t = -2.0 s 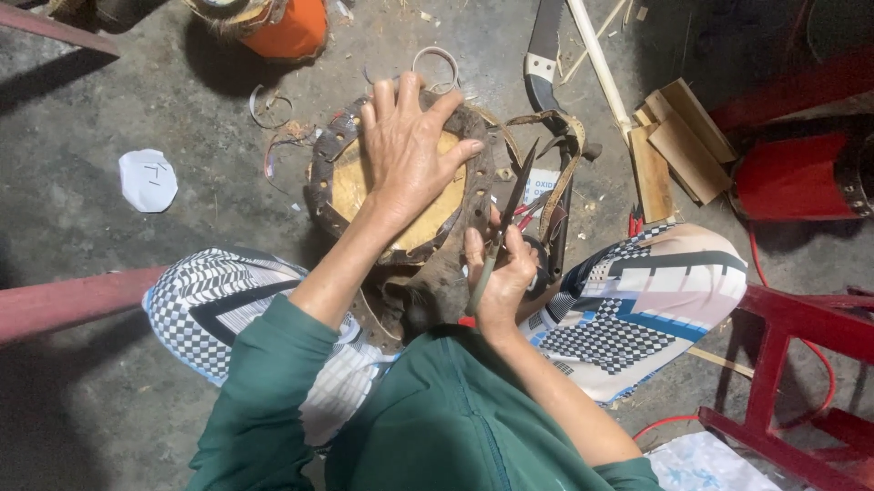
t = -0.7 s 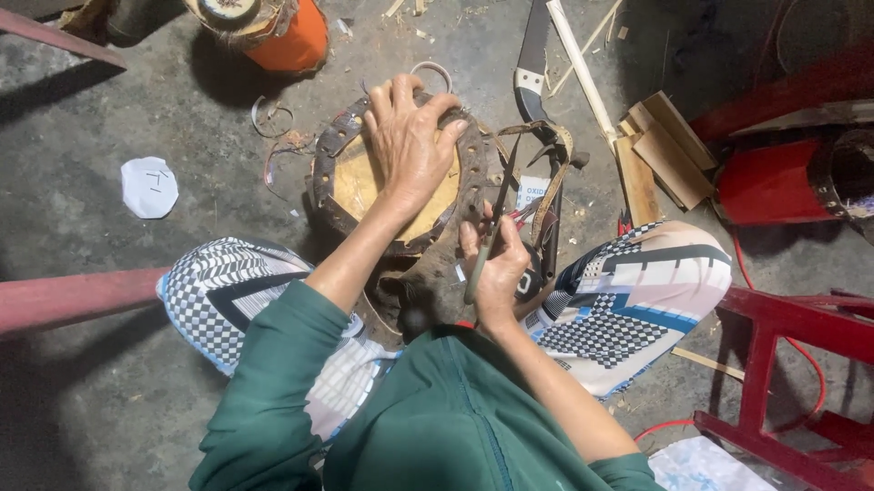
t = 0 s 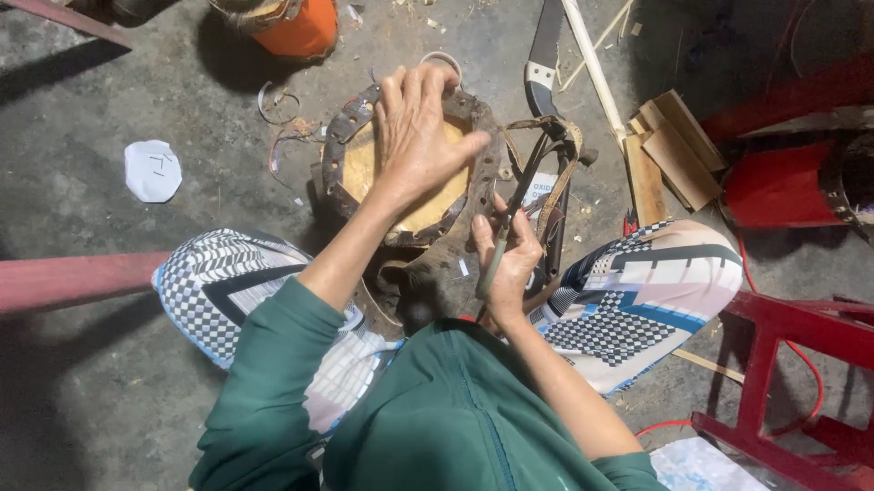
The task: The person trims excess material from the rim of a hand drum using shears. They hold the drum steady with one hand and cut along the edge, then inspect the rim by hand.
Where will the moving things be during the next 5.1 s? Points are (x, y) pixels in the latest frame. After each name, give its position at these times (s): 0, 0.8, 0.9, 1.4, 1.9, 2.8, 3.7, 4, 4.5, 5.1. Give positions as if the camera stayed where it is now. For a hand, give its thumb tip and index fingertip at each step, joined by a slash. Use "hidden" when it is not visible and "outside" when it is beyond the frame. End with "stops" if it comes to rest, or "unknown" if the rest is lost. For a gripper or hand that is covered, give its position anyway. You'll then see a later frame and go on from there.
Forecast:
large metal shears: (505, 222) (519, 235) (518, 236) (514, 239) (509, 246) (534, 300) (537, 320) (541, 327) (538, 331) (533, 334)
brown perforated leather strip: (485, 161) (489, 157) (489, 158) (491, 156) (483, 157) (505, 168) (553, 184) (569, 179) (601, 201) (626, 220)
left hand: (479, 141)/(454, 96) (473, 184)/(456, 126) (473, 183)/(456, 125) (474, 186)/(459, 190) (488, 223)/(466, 206) (484, 265)/(474, 253) (499, 282)/(497, 280) (500, 284)/(499, 282) (503, 300)/(504, 293) (513, 312)/(515, 306)
right hand: (479, 216)/(494, 192) (489, 232)/(495, 209) (484, 229)/(495, 209) (476, 228)/(501, 204) (470, 235)/(493, 208) (531, 361)/(516, 303) (516, 330)/(523, 344) (507, 341)/(516, 333) (516, 347)/(511, 332) (505, 356)/(513, 330)

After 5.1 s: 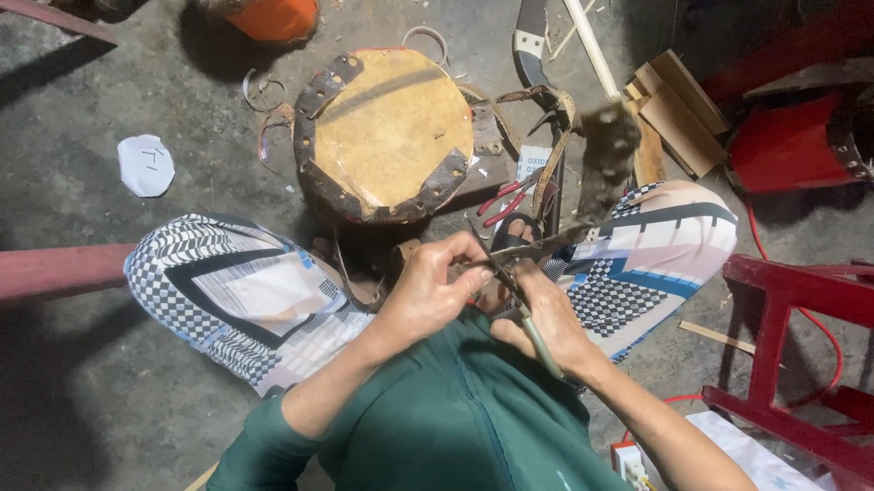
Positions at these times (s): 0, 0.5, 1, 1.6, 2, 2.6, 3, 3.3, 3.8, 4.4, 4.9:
large metal shears: (519, 303) (523, 311) (528, 326) (566, 179) (539, 204) (509, 198) stops
brown perforated leather strip: (604, 177) (581, 187) (585, 207) (373, 49) (382, 33) (435, 46) (436, 57) (443, 61) (446, 65) stops
left hand: (492, 279)/(494, 272) (458, 235)/(450, 214) (592, 185)/(563, 182) (300, 61)/(282, 30) (311, 62)/(299, 26) (361, 29)/(372, 8) (358, 30)/(375, 23) (375, 37)/(382, 46) (384, 59)/(378, 49) (387, 59)/(374, 55) (347, 51)/(365, 53)
right hand: (484, 323)/(498, 300) (497, 308)/(521, 315) (507, 320)/(544, 326) (545, 171)/(564, 192) (535, 207)/(552, 214) (484, 95)/(482, 83) (481, 96)/(478, 79) (484, 97)/(479, 81) (470, 109)/(476, 93) (471, 113)/(473, 97) (463, 118)/(471, 101)

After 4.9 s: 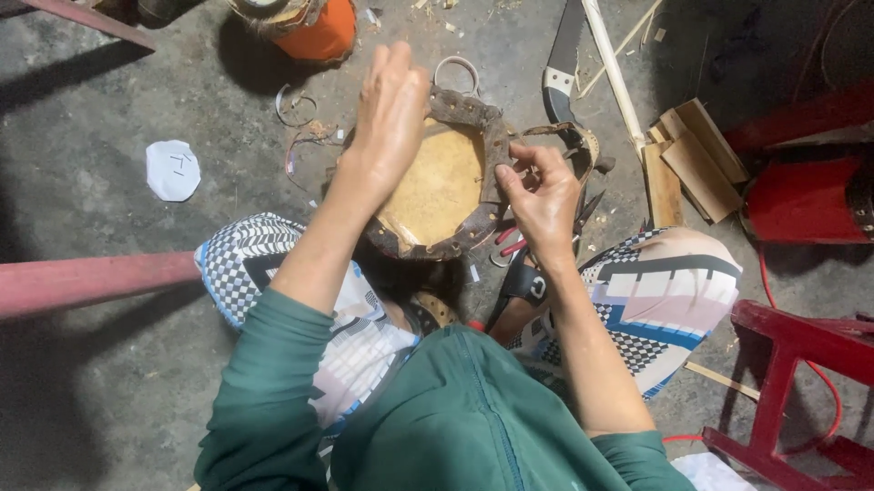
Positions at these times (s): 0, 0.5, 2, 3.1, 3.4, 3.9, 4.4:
left hand: (393, 94)/(411, 96) (413, 96)/(433, 85) (490, 123)/(452, 95) (482, 127)/(448, 95) (481, 129)/(447, 99) (399, 104)/(441, 82) (415, 99)/(421, 94)
right hand: (500, 166)/(510, 151) (499, 170)/(510, 140) (495, 174)/(506, 138) (484, 187)/(496, 105) (485, 190)/(493, 112) (485, 193)/(478, 117) (485, 190)/(478, 117)

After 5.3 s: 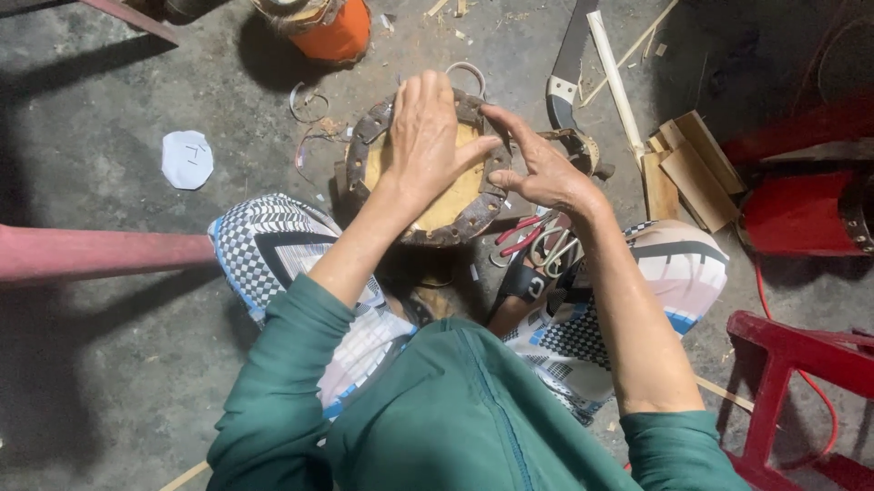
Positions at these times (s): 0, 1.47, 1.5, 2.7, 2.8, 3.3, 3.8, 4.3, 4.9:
left hand: (500, 137)/(449, 91) (503, 160)/(461, 81) (503, 160)/(461, 82) (423, 85)/(447, 60) (431, 86)/(446, 55) (417, 104)/(447, 103) (500, 107)/(475, 104) (495, 108)/(478, 97) (498, 106)/(479, 94)
right hand: (482, 178)/(481, 110) (494, 191)/(501, 106) (495, 191)/(501, 106) (487, 181)/(499, 106) (486, 180)/(500, 106) (487, 181)/(501, 107) (486, 178)/(502, 107) (487, 174)/(519, 102) (505, 188)/(510, 144)

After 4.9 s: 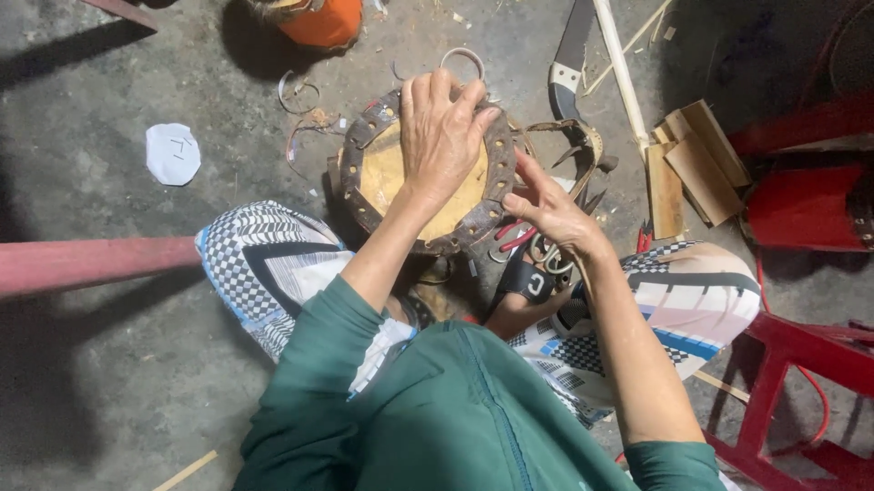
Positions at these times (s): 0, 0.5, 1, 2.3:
right hand: (503, 199)/(509, 147) (502, 187)/(508, 145) (512, 186)/(514, 145) (502, 199)/(507, 181)

